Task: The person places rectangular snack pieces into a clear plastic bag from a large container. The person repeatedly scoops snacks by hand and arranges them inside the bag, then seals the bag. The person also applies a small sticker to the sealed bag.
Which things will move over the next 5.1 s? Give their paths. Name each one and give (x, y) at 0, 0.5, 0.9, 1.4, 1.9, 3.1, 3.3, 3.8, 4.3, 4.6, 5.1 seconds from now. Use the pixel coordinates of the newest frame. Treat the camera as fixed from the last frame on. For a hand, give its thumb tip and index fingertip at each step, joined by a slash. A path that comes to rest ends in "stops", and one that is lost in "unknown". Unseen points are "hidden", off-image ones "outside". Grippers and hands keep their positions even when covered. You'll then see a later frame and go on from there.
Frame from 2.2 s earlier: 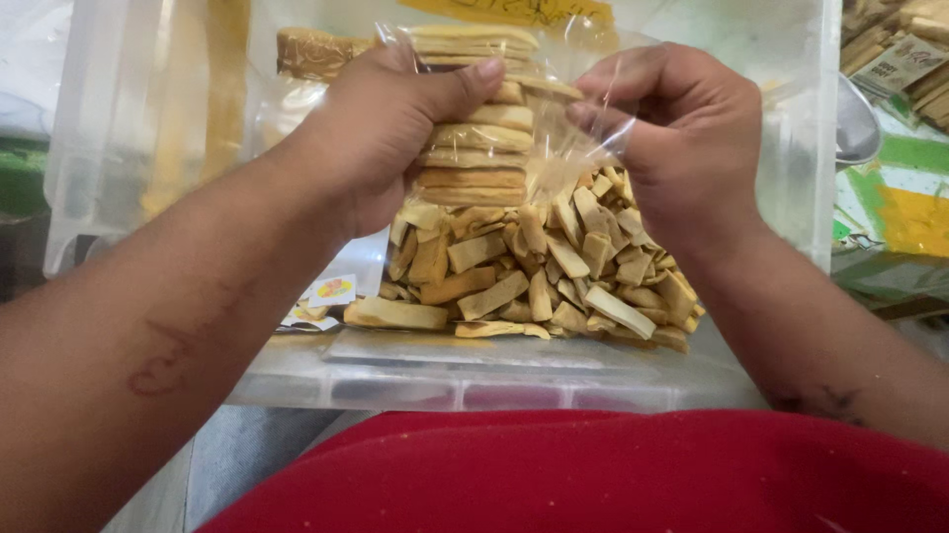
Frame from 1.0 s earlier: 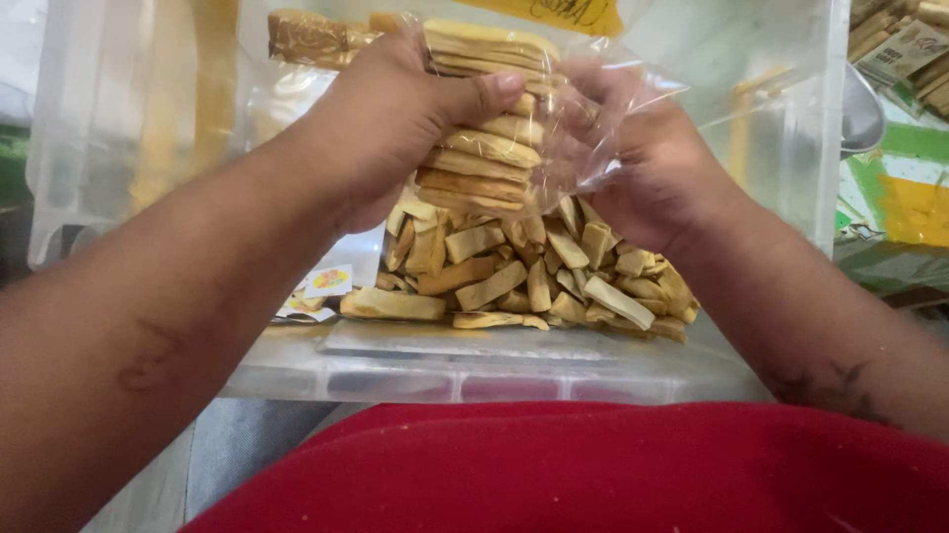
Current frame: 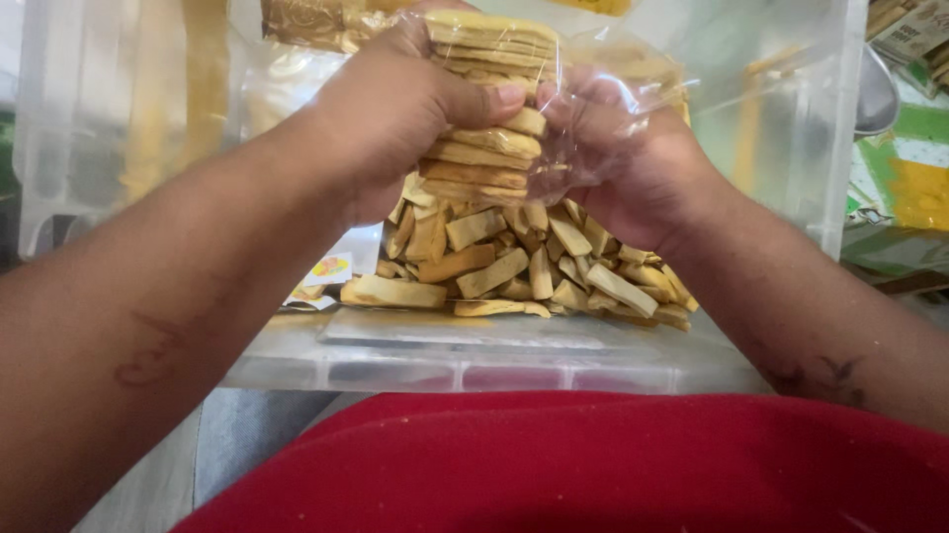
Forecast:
clear plastic bag filled with snacks: (492, 107) (494, 99) (505, 110) (495, 108) (509, 97) (430, 58) (426, 56) (446, 65) (455, 69) (463, 75) (467, 89)
thin rectangular snack piece: hidden hidden hidden hidden hidden (628, 154) (634, 86) (579, 40) (540, 64) (539, 78) (528, 97)
left hand: (513, 88)/(493, 51) (517, 76)/(504, 36) (527, 89)/(524, 56) (521, 84)/(516, 56) (533, 93)/(529, 59) (424, 19)/(443, 29) (414, 10)/(436, 22) (442, 22)/(459, 39) (470, 25)/(470, 36) (511, 57)/(503, 42) (516, 79)/(507, 64)
right hand: (550, 92)/(531, 92) (545, 104)/(522, 94) (550, 121)/(537, 98) (542, 113)/(530, 81) (541, 119)/(530, 106) (639, 161)/(614, 139) (641, 96)/(635, 94) (604, 53)/(596, 32) (563, 91)/(557, 63) (560, 99)/(551, 78) (534, 106)/(527, 86)

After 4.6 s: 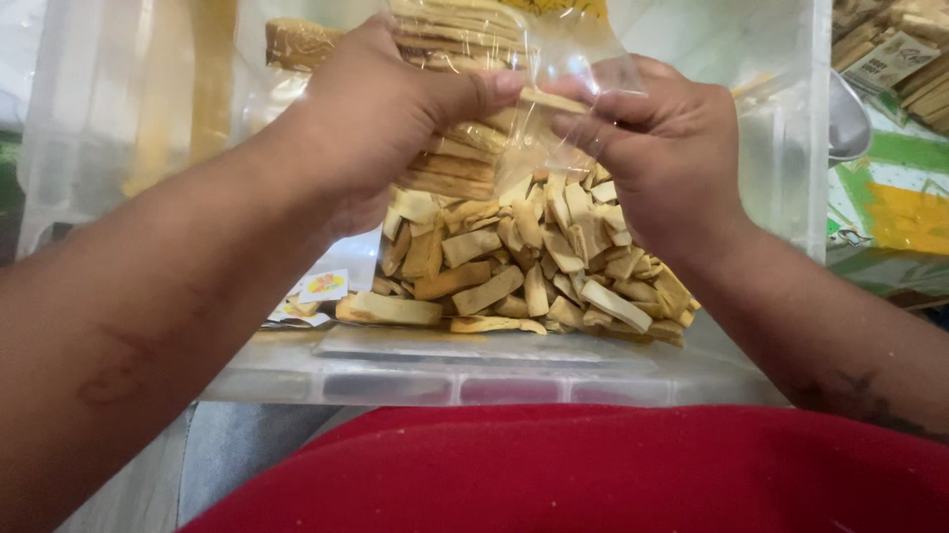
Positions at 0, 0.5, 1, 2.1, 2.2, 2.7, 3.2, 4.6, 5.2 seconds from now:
clear plastic bag filled with snacks: (467, 95) (471, 108) (476, 96) (508, 112) (510, 103) (506, 118) (520, 106) (520, 102) (522, 110)
thin rectangular snack piece: (540, 98) (530, 115) (541, 92) hidden hidden hidden hidden hidden hidden
left hand: (513, 78)/(505, 63) (518, 99)/(509, 84) (502, 68)/(482, 55) (522, 88)/(484, 42) (523, 87)/(488, 43) (513, 84)/(495, 61) (516, 55)/(529, 59) (523, 53)/(531, 53) (516, 59)/(505, 63)
right hand: (560, 117)/(552, 97) (535, 124)/(529, 105) (546, 110)/(540, 90) (554, 121)/(550, 128) (553, 123)/(551, 132) (547, 120)/(545, 125) (584, 102)/(588, 124) (580, 108)/(569, 120) (575, 108)/(570, 121)

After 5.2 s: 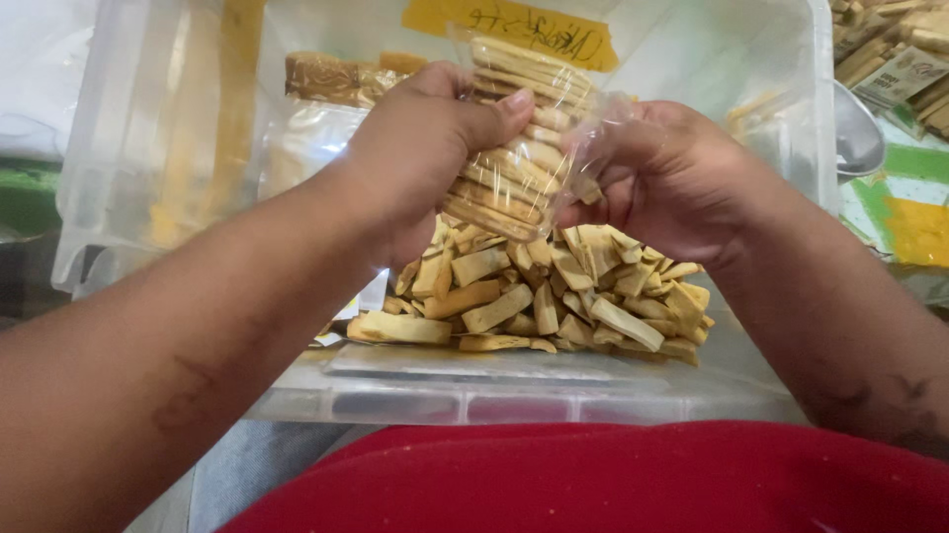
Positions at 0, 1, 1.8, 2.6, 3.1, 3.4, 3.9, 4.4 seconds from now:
clear plastic bag filled with snacks: (523, 136) (428, 69) (433, 89) (449, 119) (434, 111) (430, 103) (429, 88) (431, 105)
left hand: (517, 91)/(507, 93) (406, 22)/(403, 24) (418, 47)/(427, 53) (432, 83)/(446, 92) (406, 71)/(419, 78) (402, 66)/(415, 68) (398, 59)/(407, 62) (406, 71)/(417, 74)
right hand: (574, 134)/(569, 146) (578, 179)/(592, 162) (532, 112)/(536, 106) (650, 109)/(633, 87) (586, 141)/(567, 104) (558, 169)/(545, 133) (611, 195)/(595, 133) (622, 317)/(570, 302)

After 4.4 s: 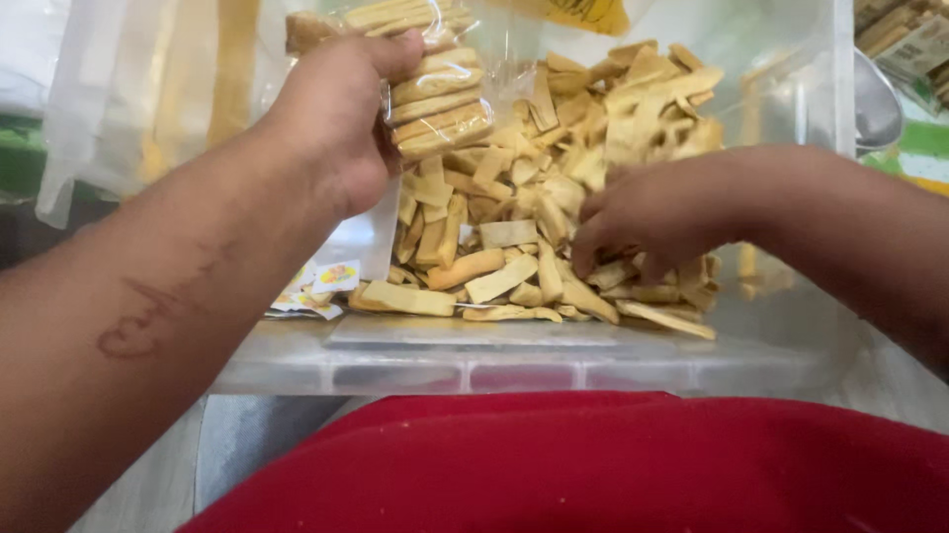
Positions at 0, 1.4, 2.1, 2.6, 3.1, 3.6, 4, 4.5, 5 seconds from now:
clear plastic bag filled with snacks: (439, 77) (458, 90) (455, 100) (458, 97) (462, 90) (486, 90) (491, 95) (514, 80) (480, 117)
thin rectangular snack piece: hidden hidden hidden (619, 69) (609, 60) (596, 49) (581, 87) (583, 77) (554, 109)
left hand: (412, 39)/(425, 44) (435, 53)/(445, 60) (436, 61)/(453, 68) (438, 63)/(451, 73) (442, 56)/(457, 65) (464, 52)/(468, 49) (479, 51)/(473, 43) (520, 51)/(511, 52) (514, 74)/(507, 68)
right hand: (631, 299)/(579, 284) (667, 246)/(689, 243) (605, 284)/(643, 272) (676, 60)/(666, 77) (691, 147)/(709, 152) (616, 67)/(618, 42) (599, 102)/(602, 83) (589, 99)/(599, 89) (571, 108)/(575, 107)

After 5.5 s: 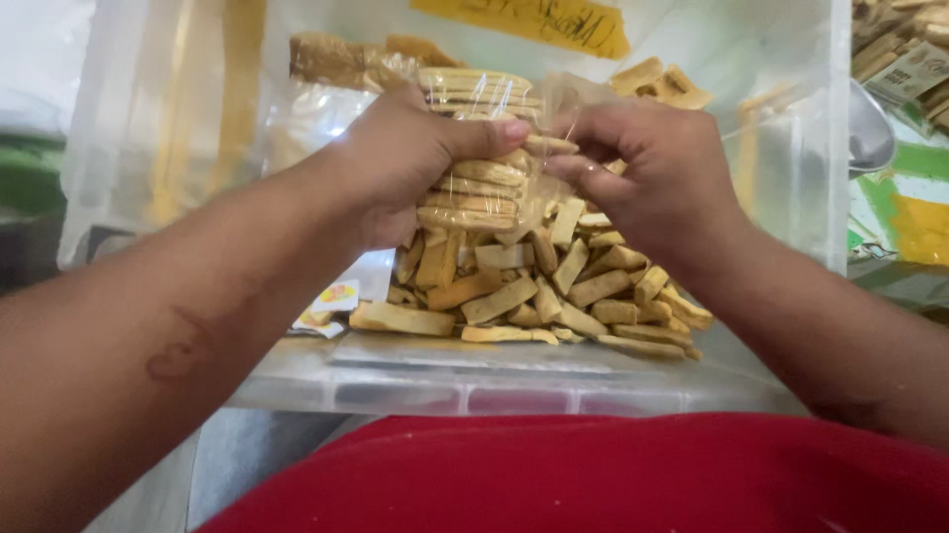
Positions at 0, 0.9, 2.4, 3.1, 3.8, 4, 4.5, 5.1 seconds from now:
clear plastic bag filled with snacks: (482, 148) (530, 98) (477, 128) (471, 114) (450, 78) (482, 79) (528, 99) (544, 115)
thin rectangular snack piece: (540, 144) (580, 77) hidden hidden hidden hidden hidden hidden
small white printed label: hidden (340, 296) hidden hidden outside (625, 26) (662, 33) hidden
left hand: (520, 135)/(512, 126) (525, 79)/(519, 21) (452, 54)/(470, 80) (434, 32)/(462, 58) (391, 12)/(439, 31) (440, 36)/(433, 7) (499, 39)/(545, 25) (522, 105)/(522, 49)
right hand: (555, 159)/(552, 151) (643, 82)/(598, 80) (341, 344)/(303, 335) (360, 301)/(348, 287) outside (655, 34)/(669, 7) (667, 47)/(681, 54) (638, 57)/(646, 52)

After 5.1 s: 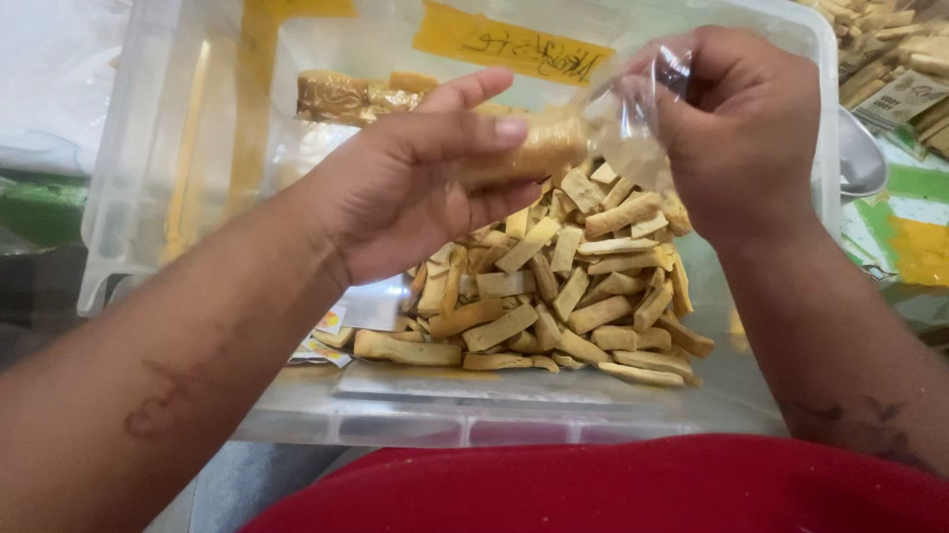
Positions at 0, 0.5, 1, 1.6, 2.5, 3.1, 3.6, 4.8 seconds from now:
clear plastic bag filled with snacks: (537, 142) (512, 127) (505, 132) (518, 147) (499, 157) (523, 200) hidden hidden
empty clear plastic bag: hidden hidden hidden hidden hidden (343, 195) (343, 195) (555, 77)
left hand: (513, 138)/(514, 79) (466, 89)/(466, 131) (493, 99)/(499, 126) (509, 106)/(523, 133) (487, 116)/(512, 118) (536, 178)/(531, 176) (421, 162)/(402, 145) (493, 76)/(539, 132)
right hand: (626, 85)/(634, 80) (606, 121)/(603, 97) (614, 93)/(621, 83) (628, 127)/(631, 111) (560, 138)/(544, 120) (576, 191)/(553, 177) (578, 120)/(565, 36) (618, 73)/(620, 34)

